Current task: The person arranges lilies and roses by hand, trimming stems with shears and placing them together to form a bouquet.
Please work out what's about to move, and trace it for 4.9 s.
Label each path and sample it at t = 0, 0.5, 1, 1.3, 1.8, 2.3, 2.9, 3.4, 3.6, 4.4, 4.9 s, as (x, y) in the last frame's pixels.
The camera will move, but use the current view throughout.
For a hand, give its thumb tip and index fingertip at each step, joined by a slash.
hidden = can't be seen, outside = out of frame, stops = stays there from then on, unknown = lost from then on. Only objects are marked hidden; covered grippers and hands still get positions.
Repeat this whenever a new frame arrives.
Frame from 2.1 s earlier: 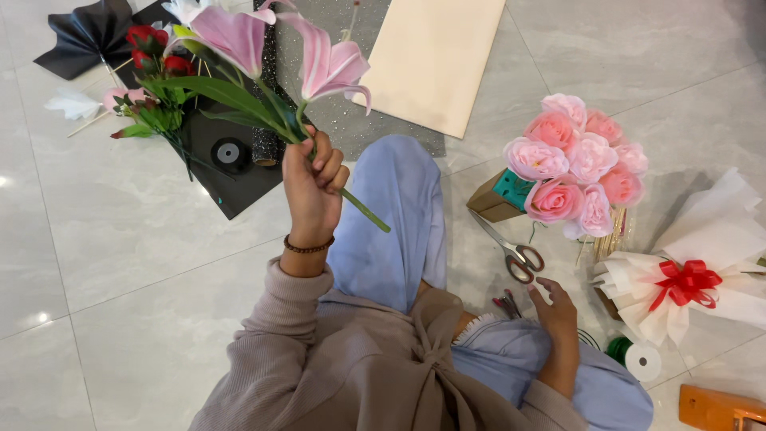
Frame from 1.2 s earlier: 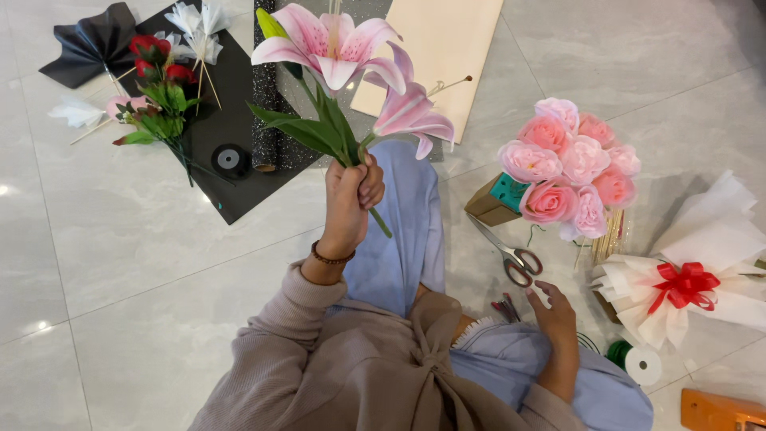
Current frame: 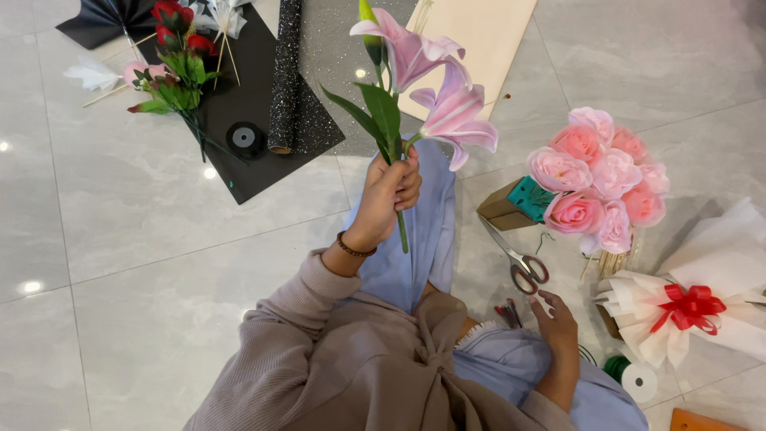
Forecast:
pink lily stem with leaves and bud: (393, 120) (390, 159) (391, 134) (392, 129) (385, 124) (407, 143) (423, 143) (448, 127) (467, 110) (711, 321) (685, 280)
left hand: (414, 167)/(416, 170) (425, 173)/(427, 195) (389, 164)/(407, 161) (393, 162)/(401, 174) (386, 161)/(389, 177) (412, 167)/(421, 186) (431, 192)/(426, 195) (437, 186)/(441, 170) (448, 193)/(457, 177) (588, 323)/(599, 306) (584, 303)/(585, 296)
right hand: (534, 304)/(539, 301) (532, 303)/(538, 299) (533, 304)/(538, 299) (533, 304)/(538, 300) (533, 304)/(538, 300) (533, 305)/(538, 300) (532, 305)/(537, 300) (524, 310)/(516, 311) (501, 303)/(488, 290) (630, 317)/(619, 296) (596, 298)/(589, 298)

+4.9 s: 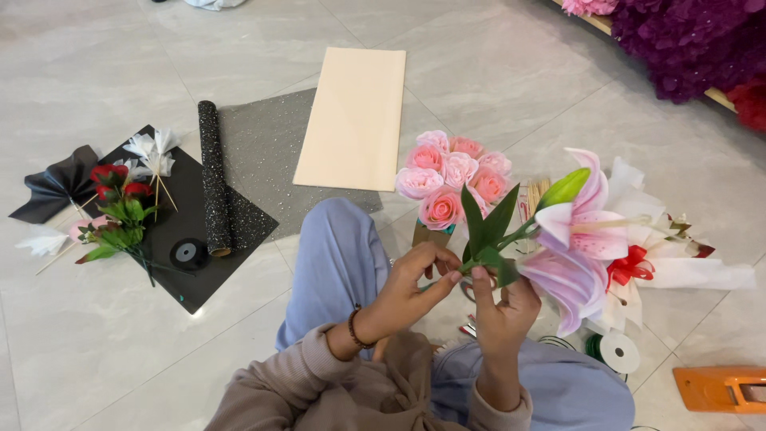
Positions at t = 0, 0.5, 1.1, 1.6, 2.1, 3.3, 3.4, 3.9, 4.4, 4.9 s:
pink lily stem with leaves and bud: (527, 233) (502, 232) (470, 231) (469, 221) (473, 216) (467, 218) (464, 218) (464, 216) (470, 214) (454, 212)
left hand: (458, 280)/(460, 274) (447, 286)/(437, 284) (444, 281)/(437, 279) (443, 285)/(440, 285) (445, 288)/(444, 287) (447, 281)/(444, 285) (445, 282)/(442, 286) (444, 281)/(436, 287) (449, 277)/(446, 283) (439, 281)/(443, 277)
right hand: (481, 276)/(479, 279) (469, 278)/(469, 281) (457, 271)/(480, 263) (460, 275)/(475, 267) (468, 278)/(469, 275) (457, 274)/(458, 284) (457, 275)/(455, 285) (455, 270)/(454, 276) (460, 270)/(463, 277) (451, 272)/(446, 277)

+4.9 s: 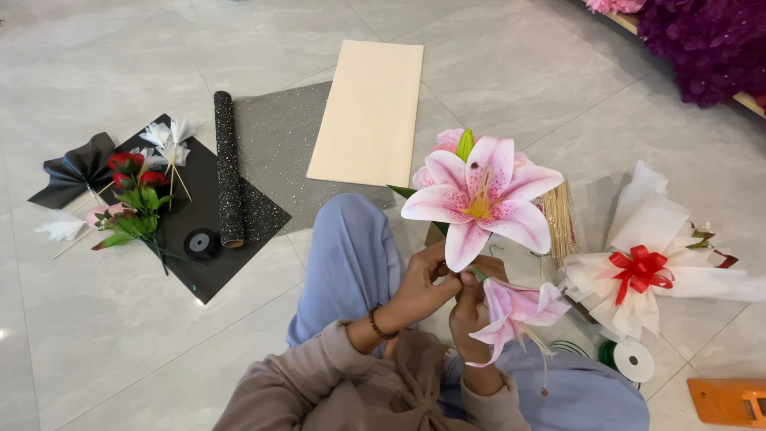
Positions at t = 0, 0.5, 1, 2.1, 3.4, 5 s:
pink lily stem with leaves and bud: (476, 215) (504, 215) (524, 198) (545, 197) (563, 225) (421, 142)
left hand: (458, 284)/(462, 281) (485, 292)/(483, 300) (469, 270)/(475, 293) (491, 262)/(493, 285) (491, 270)/(496, 297) (405, 202)/(422, 224)
right hand: (471, 276)/(465, 281) (510, 276)/(496, 275) (497, 277)/(493, 275) (520, 266)/(510, 263) (502, 281)/(514, 278) (547, 270)/(552, 264)

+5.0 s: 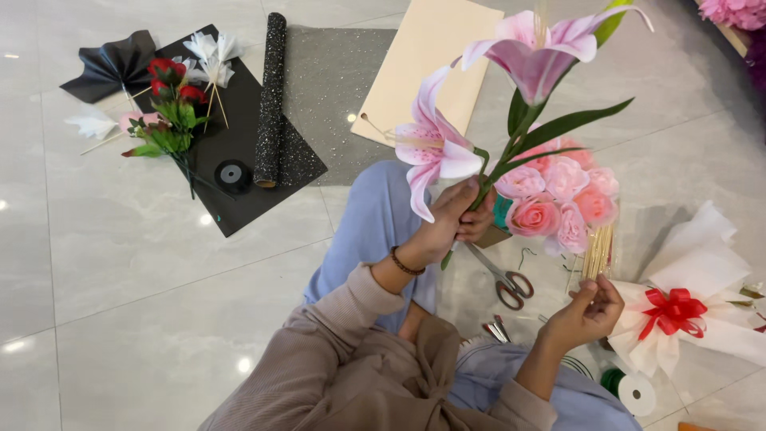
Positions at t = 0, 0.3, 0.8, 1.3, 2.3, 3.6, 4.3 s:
pink lily stem with leaves and bud: (517, 126) (486, 112) (473, 104) (431, 107) (535, 158) (418, 155) (416, 153)
single pink lily bloom: hidden hidden hidden hidden (606, 209) (738, 233) (637, 195)
left hand: (480, 189)/(490, 215) (457, 168)/(465, 196) (450, 168)/(463, 189) (429, 159)/(443, 171) (481, 251)/(496, 257) (441, 211)/(439, 247) (430, 196)/(439, 223)
right hand: (598, 290)/(604, 285) (587, 289)/(593, 284) (581, 284)/(588, 280) (574, 274)/(573, 265) (575, 223)/(560, 196) (667, 250)/(666, 228) (587, 209)/(585, 200)

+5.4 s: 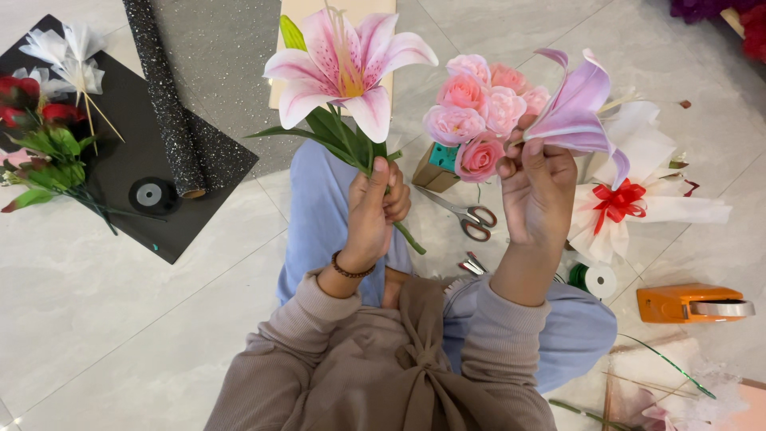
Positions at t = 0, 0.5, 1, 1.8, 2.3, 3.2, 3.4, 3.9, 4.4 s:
pink lily stem with leaves and bud: (349, 120) (357, 116) (362, 114) (349, 122) (355, 151) (355, 120) stops
single pink lily bloom: (580, 114) (576, 110) (575, 113) (464, 122) (374, 108) (415, 52) (427, 61) (436, 61) (443, 56)
left hand: (378, 165)/(394, 189) (381, 164)/(397, 188) (385, 163)/(402, 186) (358, 142)/(372, 163) (364, 144)/(373, 165) stops
right hand: (533, 147)/(523, 132) (531, 146)/(524, 132) (531, 147)/(524, 127) (444, 158)/(454, 157) (377, 133)/(377, 121) (412, 87)/(414, 80) (423, 87)/(425, 81) (434, 87)/(435, 83) (437, 86)/(442, 84)

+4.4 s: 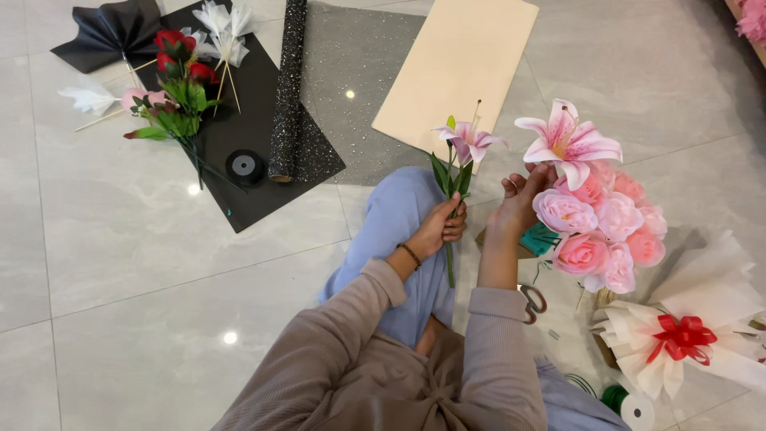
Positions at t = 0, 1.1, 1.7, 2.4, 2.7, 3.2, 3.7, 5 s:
pink lily stem with leaves and bud: (456, 174) (460, 176) (453, 178) (263, 109) (264, 111) (292, 101) (302, 104) (484, 190)
single pink lily bloom: (567, 144) (561, 130) (519, 152) (480, 226) (481, 228) (484, 227) (482, 227) (526, 272)
left hand: (462, 190)/(466, 214) (465, 190)/(472, 216) (460, 188)/(467, 212) (291, 134)/(301, 138) (297, 137)/(303, 141) (328, 137)/(326, 135) (337, 137)/(334, 134) (489, 267)/(503, 230)
right hand: (552, 168)/(554, 167) (537, 165)/(539, 163) (498, 180)/(497, 175) (469, 248)/(467, 253) (469, 248)/(467, 251) (472, 250)/(468, 250) (470, 251)/(465, 245) (521, 292)/(522, 281)

